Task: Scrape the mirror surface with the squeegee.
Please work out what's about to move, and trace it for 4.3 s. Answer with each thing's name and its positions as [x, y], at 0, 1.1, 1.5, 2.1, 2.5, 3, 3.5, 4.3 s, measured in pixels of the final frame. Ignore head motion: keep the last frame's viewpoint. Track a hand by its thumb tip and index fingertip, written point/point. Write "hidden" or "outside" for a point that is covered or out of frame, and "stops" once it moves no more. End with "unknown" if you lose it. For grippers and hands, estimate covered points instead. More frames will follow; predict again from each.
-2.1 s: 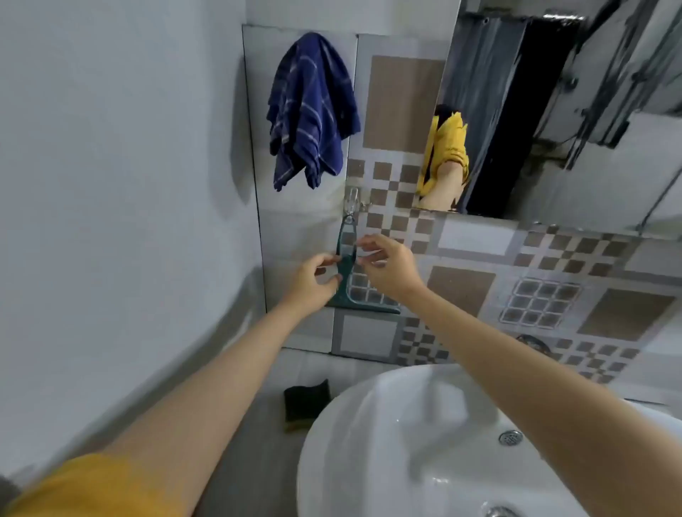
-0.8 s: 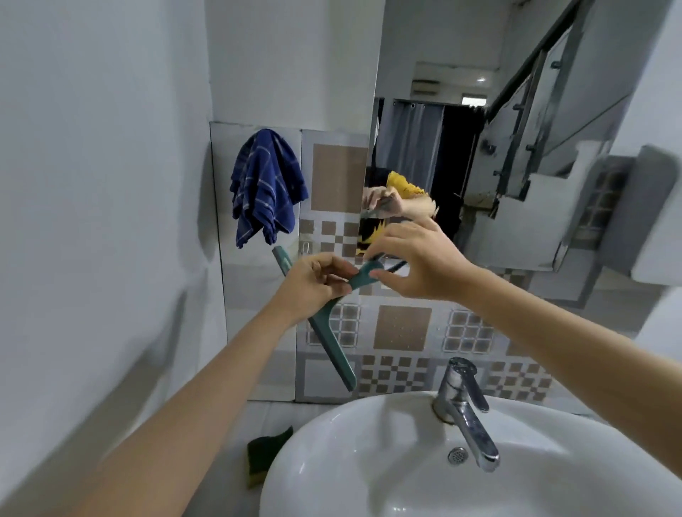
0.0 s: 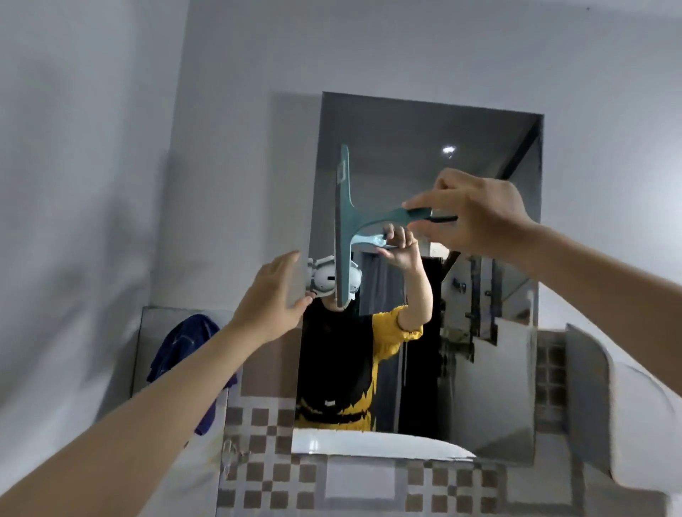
teal squeegee: [364, 217] [363, 149] [402, 159] [480, 158] [532, 166] [528, 177] [487, 195] [393, 214]
left hand: [312, 298]/[297, 249] [313, 296]/[309, 238] stops
right hand: [410, 225]/[406, 205] [400, 147]/[396, 135] [441, 163]/[438, 149] [519, 166]/[517, 156] [569, 180]/[575, 174] [551, 195]/[557, 195] [496, 208]/[502, 213] [373, 220]/[384, 228]

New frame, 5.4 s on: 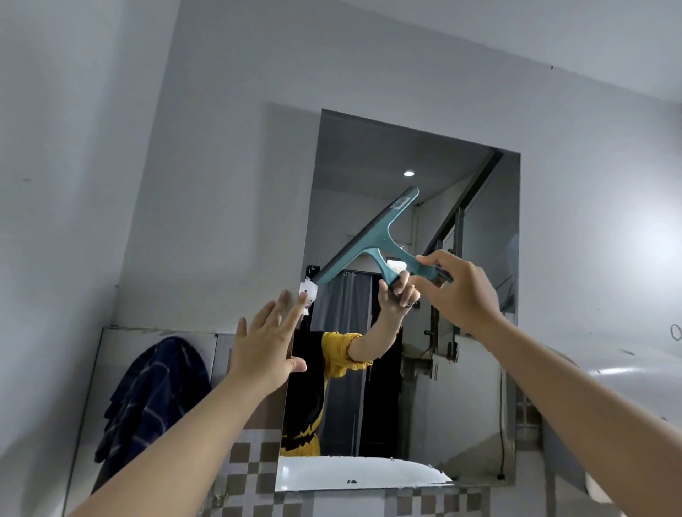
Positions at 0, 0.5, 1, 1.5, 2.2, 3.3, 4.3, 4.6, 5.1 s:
teal squeegee: [387, 244] [441, 252] [506, 262] [508, 276] [481, 294] [343, 319] [378, 326] [404, 333] [479, 351]
left hand: [310, 358]/[299, 286] [307, 360]/[302, 288] [307, 360]/[302, 288] [298, 356]/[302, 287] [306, 357]/[292, 286] [289, 413]/[296, 334] [295, 425]/[289, 353] stops
right hand: [412, 277]/[418, 260] [474, 284]/[474, 266] [535, 293]/[540, 282] [523, 311]/[530, 307] [486, 316]/[493, 322] [323, 341]/[333, 349] [396, 373]/[405, 354] [432, 378]/[437, 359] [512, 391]/[515, 375]

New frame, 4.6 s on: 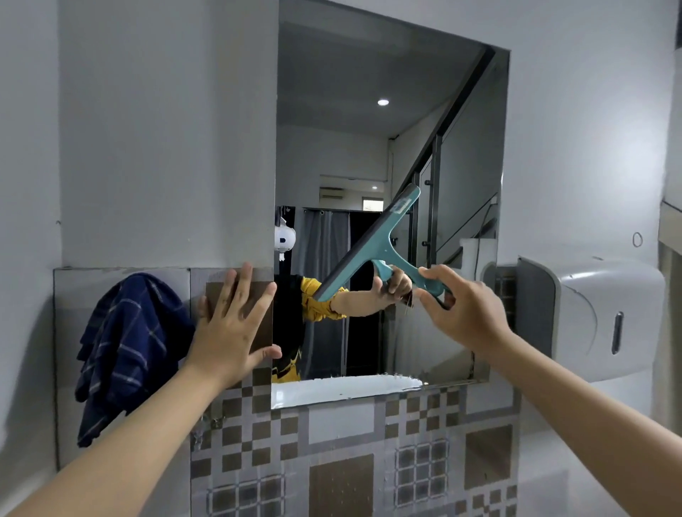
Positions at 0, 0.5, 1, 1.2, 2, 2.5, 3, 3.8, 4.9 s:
teal squeegee: [388, 254] [462, 265] [466, 278] [467, 283] [444, 315] [371, 322] [337, 336] [369, 341] [485, 378]
left hand: [282, 353]/[271, 282] [281, 353]/[272, 283] [280, 354]/[272, 285] [280, 356]/[272, 286] [284, 351]/[271, 282] [278, 373]/[269, 307] [272, 392]/[269, 324] [271, 402]/[267, 344] [277, 401]/[269, 347]
right hand: [417, 294]/[422, 276] [493, 299]/[496, 285] [489, 321]/[496, 312] [483, 323]/[494, 315] [445, 341]/[454, 347] [357, 350]/[366, 356] [323, 379]/[336, 388] [381, 399]/[393, 377] [514, 428]/[521, 415]

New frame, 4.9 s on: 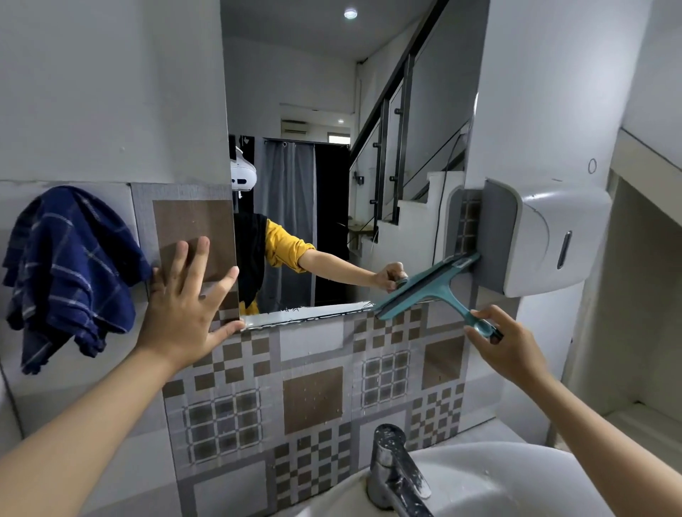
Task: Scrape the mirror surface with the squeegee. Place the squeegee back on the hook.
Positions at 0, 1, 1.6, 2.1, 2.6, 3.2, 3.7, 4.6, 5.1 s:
teal squeegee: [443, 293] [409, 305] [339, 310] [301, 328] [305, 344] [317, 430] [281, 463] [164, 482] [176, 480]
left hand: [243, 322]/[231, 272] [243, 322]/[229, 270] [234, 335]/[228, 269] [201, 348]/[207, 271] [197, 345]/[206, 271] [316, 413]/[318, 381] [301, 476]/[325, 463] [167, 480]/[156, 430] [173, 478]/[170, 434]
right hand: [465, 333]/[472, 322] [416, 336]/[418, 344] [330, 343]/[334, 352] [278, 367]/[283, 373] [288, 395]/[298, 397] [351, 489]/[350, 451] [358, 469]/[343, 440] [169, 406]/[166, 361] [181, 412]/[175, 368]

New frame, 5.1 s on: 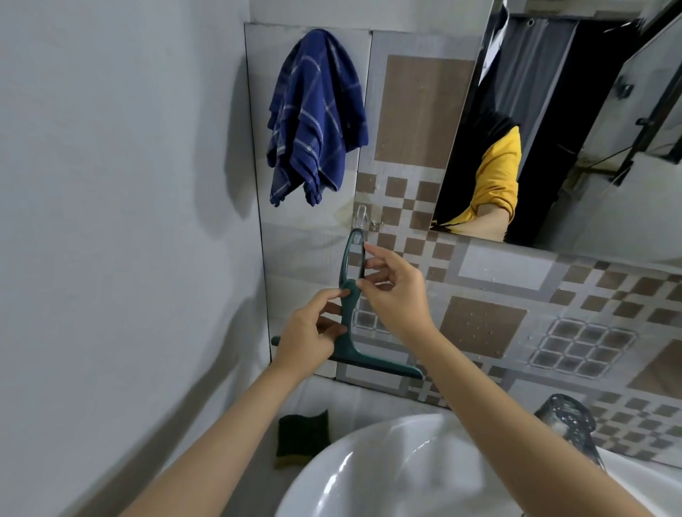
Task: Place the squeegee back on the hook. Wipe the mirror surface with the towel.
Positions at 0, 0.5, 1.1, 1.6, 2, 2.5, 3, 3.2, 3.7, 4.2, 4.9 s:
teal squeegee: [344, 330] [348, 311] [348, 311] [348, 311] [348, 311] [348, 311] [348, 311] [348, 311] hidden hidden hidden
dark blue checked towel: [317, 116] [317, 116] [316, 127] [310, 117] [303, 61] [400, 112] outside outside outside outside outside
left hand: [344, 328]/[350, 294] [344, 321]/[346, 284] [289, 50]/[292, 44] outside/[318, 4] outside outside outside outside outside outside outside
right hand: [361, 281]/[365, 243] [366, 275]/[370, 246] [354, 96]/[351, 68] [322, 82]/[322, 43] [305, 4]/outside outside outside unknown

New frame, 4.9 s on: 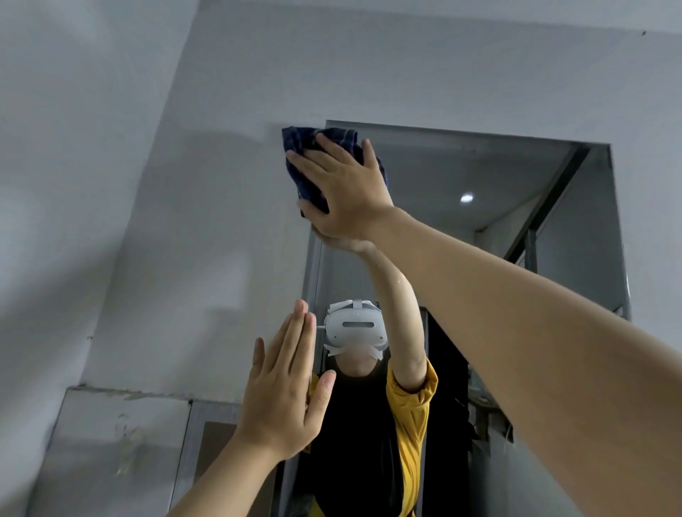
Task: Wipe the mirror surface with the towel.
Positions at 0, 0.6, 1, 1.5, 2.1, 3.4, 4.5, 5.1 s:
dark blue checked towel: [330, 173] [482, 188] [602, 229] [540, 249] [334, 247] [520, 319] [440, 330] [593, 381]
left hand: [330, 370]/[310, 314] [334, 369]/[312, 314] [334, 369]/[308, 315] [333, 371]/[311, 313] [288, 433]/[292, 368] [283, 444]/[288, 390] [277, 516]/[276, 437] [279, 515]/[278, 433]
right hand: [300, 196]/[295, 150] [454, 215]/[459, 165] [560, 223]/[596, 186] [500, 231]/[549, 204] [300, 281]/[299, 232] [474, 302]/[525, 275] [414, 373]/[411, 316] [544, 367]/[595, 337]

